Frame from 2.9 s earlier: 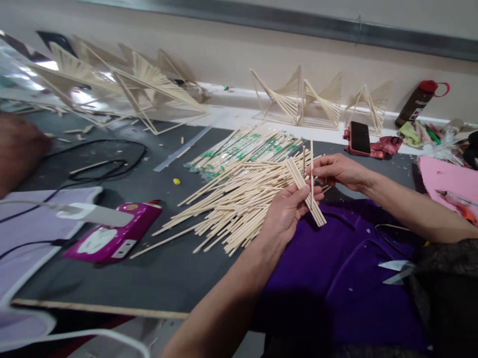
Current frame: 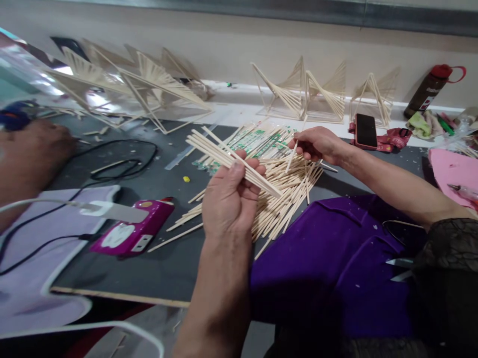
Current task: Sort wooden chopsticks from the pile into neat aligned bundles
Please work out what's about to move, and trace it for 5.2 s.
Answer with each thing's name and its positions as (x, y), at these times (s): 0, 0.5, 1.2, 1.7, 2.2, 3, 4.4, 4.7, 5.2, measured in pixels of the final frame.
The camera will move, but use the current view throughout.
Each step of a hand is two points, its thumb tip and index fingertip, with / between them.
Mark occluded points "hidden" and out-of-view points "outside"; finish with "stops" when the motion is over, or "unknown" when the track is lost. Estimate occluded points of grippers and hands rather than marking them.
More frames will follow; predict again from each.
bundle of wooden chopsticks: (233, 164) (286, 177) (351, 162) (346, 161) (348, 162) (350, 162) (348, 164) (341, 160) (345, 163)
single wooden chopstick: (293, 155) (292, 176) hidden hidden hidden hidden (395, 111) (382, 139) (362, 148)
left hand: (251, 159)/(244, 156) (300, 175)/(296, 173) (360, 165)/(356, 165) (356, 165)/(351, 166) (359, 166)/(353, 167) (360, 166)/(354, 166) (359, 166)/(354, 167) (352, 161)/(347, 162) (356, 165)/(354, 167)
right hand: (291, 137)/(290, 148) (285, 153)/(291, 162) (353, 155)/(354, 160) (349, 155)/(348, 159) (354, 157)/(356, 163) (353, 154)/(357, 161) (412, 87)/(415, 93) (373, 123)/(372, 125) (356, 142)/(355, 147)

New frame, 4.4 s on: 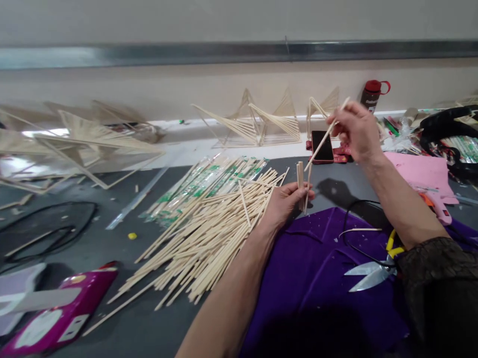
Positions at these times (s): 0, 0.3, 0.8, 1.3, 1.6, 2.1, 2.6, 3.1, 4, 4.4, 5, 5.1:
bundle of wooden chopsticks: (302, 187) (294, 185) (298, 186) (298, 187) (297, 189) (299, 187) (299, 185) (299, 185) (274, 180) (287, 184) (289, 190) (290, 190)
single wooden chopstick: (327, 134) (324, 160) (306, 172) (302, 171) (303, 173) (301, 176) (302, 175) (300, 175) (312, 152) (311, 157) stops
left hand: (311, 188)/(311, 187) (302, 184)/(303, 183) (307, 188)/(309, 187) (304, 191)/(309, 187) (305, 191)/(309, 195) (307, 191)/(313, 189) (309, 190)/(313, 190) (309, 189)/(312, 189) (284, 177)/(286, 178) (298, 186)/(300, 186) stops
right hand: (333, 113)/(338, 117) (311, 148)/(311, 149) (299, 168)/(301, 172) (295, 171)/(296, 174) (294, 172)/(297, 176) (297, 174)/(296, 176) (297, 174)/(301, 175) (294, 169)/(293, 172) (305, 150)/(304, 151) (305, 153)/(302, 155) stops

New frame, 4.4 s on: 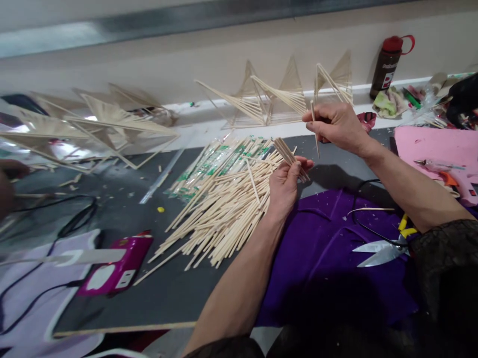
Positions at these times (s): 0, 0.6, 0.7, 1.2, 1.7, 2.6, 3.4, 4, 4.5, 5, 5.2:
bundle of wooden chopsticks: (291, 160) (293, 165) (294, 165) (303, 194) (316, 208) (321, 222) (322, 223) (320, 222) (325, 227) (323, 224) (319, 221)
single wooden chopstick: (315, 129) (313, 129) (315, 130) (311, 138) (256, 162) hidden hidden hidden hidden hidden hidden
left hand: (302, 161)/(305, 162) (302, 161)/(302, 165) (303, 160)/(303, 164) (312, 195)/(316, 198) (325, 211)/(334, 217) (325, 227)/(334, 234) (324, 230)/(336, 237) (323, 230)/(332, 237) (328, 235)/(336, 243) (331, 230)/(335, 240) (329, 224)/(333, 233)
right hand: (308, 125)/(306, 126) (307, 126)/(305, 130) (307, 125)/(304, 129) (309, 117)/(307, 127) (253, 149)/(253, 157) (255, 156)/(252, 156) (258, 189)/(247, 192) (227, 179)/(223, 178) (287, 180)/(278, 179) unknown

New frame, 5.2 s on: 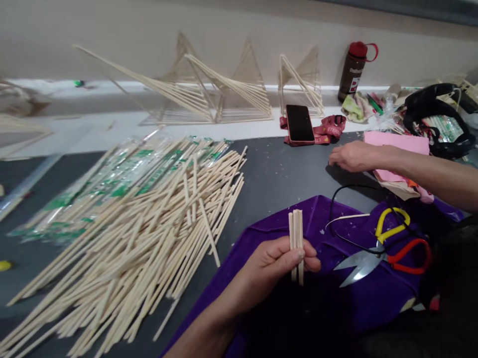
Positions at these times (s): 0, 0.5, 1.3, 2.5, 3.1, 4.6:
bundle of wooden chopsticks: (297, 246) (260, 223) (263, 227) (263, 225) (255, 228) (259, 230)
left hand: (309, 250)/(314, 257) (274, 225)/(276, 226) (274, 225)/(282, 230) (275, 220)/(277, 223) (270, 225)/(270, 227) (272, 227)/(273, 226)
right hand: (343, 158)/(337, 160) (316, 183)/(304, 183) unknown

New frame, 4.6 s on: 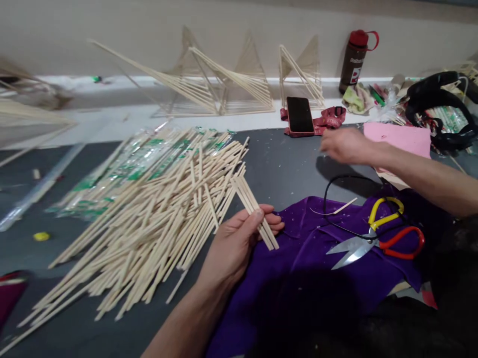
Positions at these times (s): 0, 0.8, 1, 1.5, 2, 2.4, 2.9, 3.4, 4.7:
bundle of wooden chopsticks: (255, 213) (259, 211) (259, 203) (287, 172) (288, 175) stops
left hand: (267, 209)/(270, 211) (267, 206)/(272, 209) (267, 195)/(274, 197) (300, 172)/(299, 175) (300, 176)/(301, 179) (299, 177)/(301, 178) (297, 177)/(299, 178) stops
right hand: (329, 150)/(324, 153) (313, 183)/(302, 180) (325, 151)/(326, 153) (358, 125)/(362, 142) (379, 192)/(379, 198) (406, 196)/(390, 192) (404, 188)/(406, 191) (427, 221)/(420, 221) (398, 179)/(390, 182)

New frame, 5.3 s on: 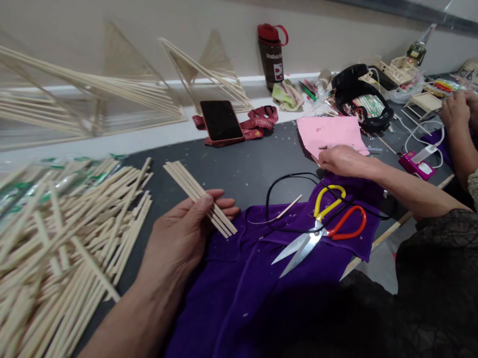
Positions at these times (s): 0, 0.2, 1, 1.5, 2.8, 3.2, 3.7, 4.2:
bundle of wooden chopsticks: (200, 199) (201, 199) (199, 201) (201, 199) (190, 199) (202, 215) (205, 222) (193, 214)
left hand: (218, 194)/(221, 194) (221, 194)/(220, 194) (218, 194)/(220, 195) (216, 193)/(221, 195) (207, 193)/(214, 193) (218, 207)/(224, 208) (222, 212)/(228, 214) (208, 205)/(217, 206)
right hand: (323, 164)/(324, 168) (313, 114)/(316, 121) (301, 111)/(299, 113) (307, 218)/(309, 219) (261, 203)/(254, 197) (260, 237)/(262, 228) (266, 212)/(265, 214) (271, 184)/(274, 185)

